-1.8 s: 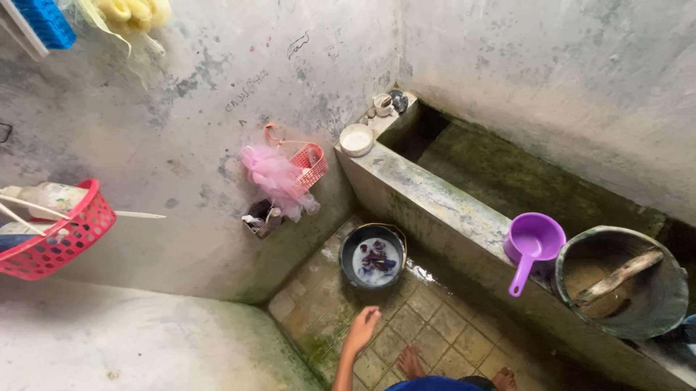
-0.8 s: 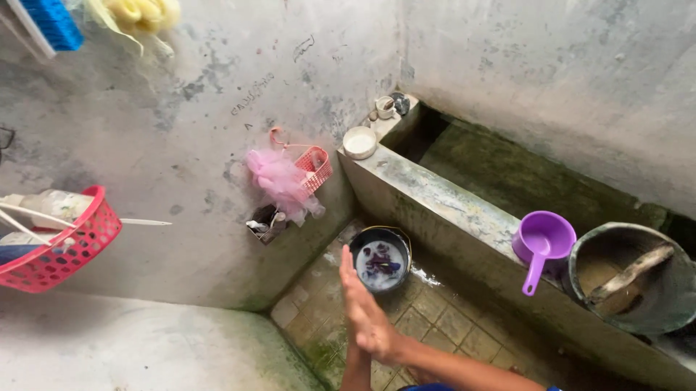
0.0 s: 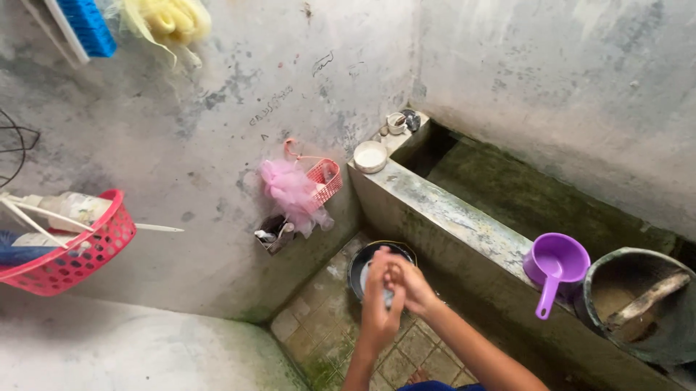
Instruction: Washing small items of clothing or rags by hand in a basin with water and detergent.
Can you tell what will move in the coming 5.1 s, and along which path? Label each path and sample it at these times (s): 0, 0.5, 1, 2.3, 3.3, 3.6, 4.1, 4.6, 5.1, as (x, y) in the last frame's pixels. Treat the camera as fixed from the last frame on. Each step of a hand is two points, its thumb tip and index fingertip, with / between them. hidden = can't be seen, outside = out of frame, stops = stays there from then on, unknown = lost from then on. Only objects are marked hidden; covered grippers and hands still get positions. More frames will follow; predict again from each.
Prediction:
left hand: (395, 295)/(379, 261) (384, 297)/(376, 265) (390, 322)/(394, 277) (367, 290)/(370, 261) (415, 298)/(377, 259) (414, 331)/(352, 297) (372, 274)/(396, 262) (397, 273)/(413, 266) (395, 278)/(400, 262)
right hand: (387, 262)/(381, 262) (376, 292)/(376, 271) (385, 299)/(382, 278) (390, 309)/(386, 289) (394, 281)/(393, 276) (404, 288)/(404, 287) (436, 284)/(431, 274) (423, 286)/(423, 279) (425, 294)/(424, 287)

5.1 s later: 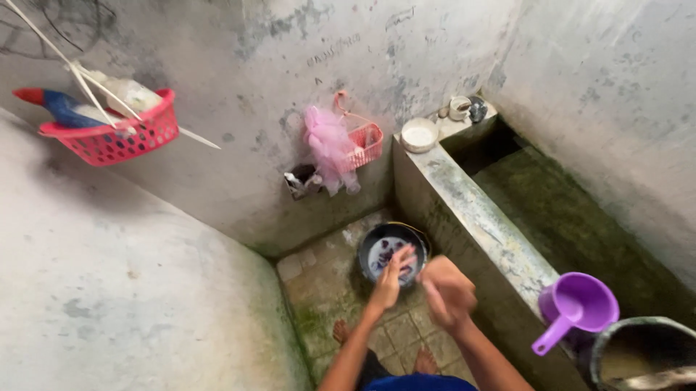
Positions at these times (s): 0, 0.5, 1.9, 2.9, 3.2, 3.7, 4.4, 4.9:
left hand: (400, 257)/(411, 245) (384, 251)/(402, 237) (408, 269)/(401, 248) (400, 257)/(404, 234) (370, 252)/(381, 218) (385, 286)/(401, 238) (382, 242)/(396, 229) (386, 241)/(414, 231)
right hand: (422, 280)/(424, 273) (413, 272)/(413, 265) (398, 266)/(399, 246) (394, 250)/(395, 244) (387, 242)/(387, 235) (395, 255)/(397, 241) (397, 297)/(397, 275) (410, 290)/(414, 275)

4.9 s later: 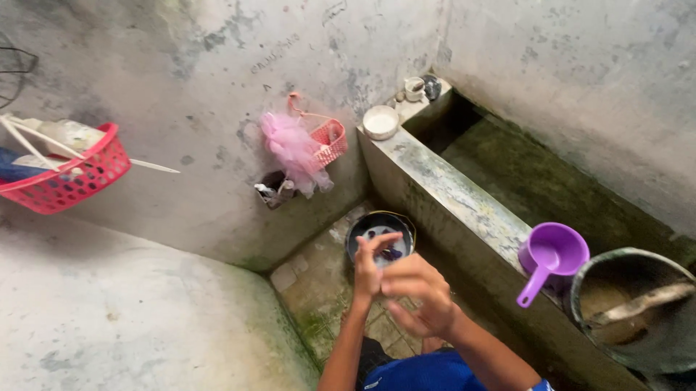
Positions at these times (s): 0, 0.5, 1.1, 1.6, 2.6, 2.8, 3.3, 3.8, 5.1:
left hand: (358, 248)/(386, 232) (360, 252)/(359, 236) (293, 306)/(329, 229) (239, 262)/(240, 233) (216, 282)/(211, 250) (297, 273)/(298, 235) (344, 261)/(352, 249) (315, 254)/(320, 228) (276, 288)/(268, 235)
right hand: (384, 293)/(385, 277) (391, 302)/(390, 283) (360, 327)/(364, 300) (370, 241)/(377, 201) (592, 272)/(621, 185) (396, 313)/(405, 247) (356, 287)/(359, 247) (343, 312)/(339, 263) (444, 290)/(435, 228)

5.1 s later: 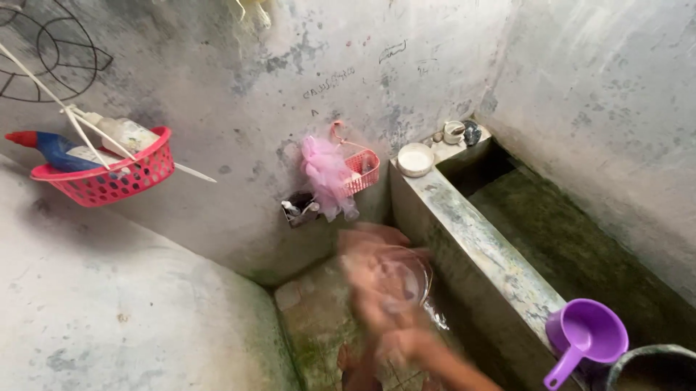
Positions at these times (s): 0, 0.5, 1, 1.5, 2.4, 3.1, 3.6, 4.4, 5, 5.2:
left hand: (316, 293)/(312, 239) (368, 304)/(375, 265) (388, 311)/(400, 296) (382, 304)/(391, 282) (352, 279)/(355, 267) (300, 321)/(313, 305) (319, 282)/(331, 263) (380, 333)/(389, 328) (415, 362)/(423, 355) (418, 355)/(423, 347)
right hand: (486, 331)/(485, 265) (379, 348)/(370, 300) (381, 303)/(370, 281) (388, 295)/(378, 267) (376, 258)/(362, 257) (430, 297)/(409, 254) (407, 292)/(395, 254) (426, 333)/(413, 288) (456, 358)/(444, 329) (455, 352)/(451, 338)

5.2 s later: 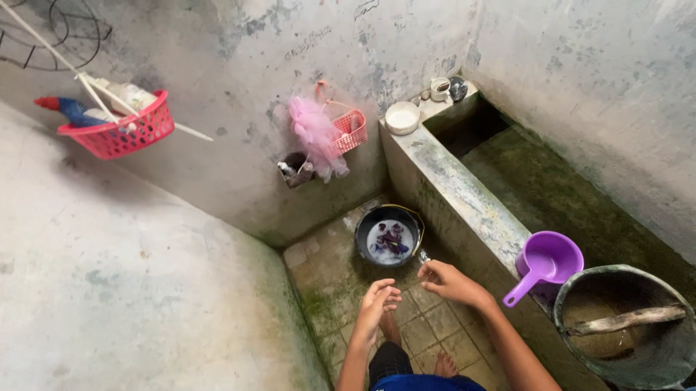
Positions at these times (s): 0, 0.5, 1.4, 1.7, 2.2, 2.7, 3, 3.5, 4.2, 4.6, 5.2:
left hand: (388, 287)/(394, 282) (380, 250)/(379, 245) (330, 231)/(327, 228) (322, 225)/(320, 222) (348, 219)/(345, 216) (386, 225)/(386, 222) (389, 229)/(391, 227) (375, 231)/(374, 229) (364, 211)/(370, 183) (384, 205)/(397, 189) (392, 212)/(401, 185)
right hand: (420, 284)/(418, 274) (392, 239)/(394, 229) (334, 227)/(333, 219) (325, 224)/(323, 218) (352, 217)/(353, 212) (385, 221)/(384, 218) (389, 227)/(387, 223) (376, 230)/(374, 225) (371, 208)/(376, 178) (372, 236)/(372, 205) (403, 232)/(396, 200)

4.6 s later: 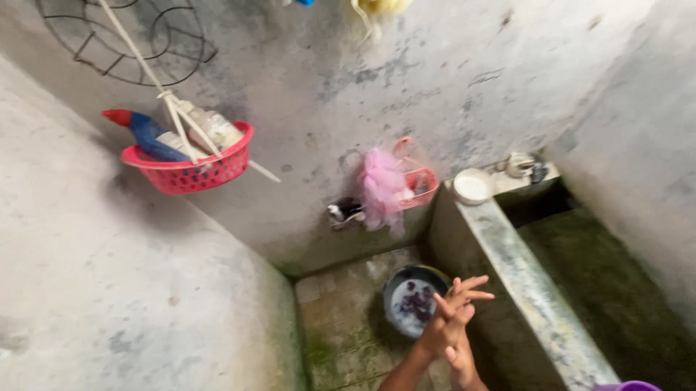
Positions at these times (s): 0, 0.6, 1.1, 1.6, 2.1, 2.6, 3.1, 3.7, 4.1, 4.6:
left hand: (472, 311)/(484, 289) (491, 329)/(495, 290) (430, 307)/(431, 275) (423, 305)/(423, 298) (428, 304)/(430, 301) (505, 320)/(512, 316) (561, 344)/(569, 344) (594, 379)/(599, 381) (583, 372)/(585, 379) (521, 366)/(533, 338)
right hand: (453, 345)/(444, 293) (494, 353)/(477, 299) (458, 296)/(447, 271) (434, 304)/(432, 300) (436, 306)/(435, 298) (520, 338)/(525, 331) (579, 367)/(580, 362) outside/(597, 390) (589, 380)/(593, 368) (536, 365)/(534, 329)

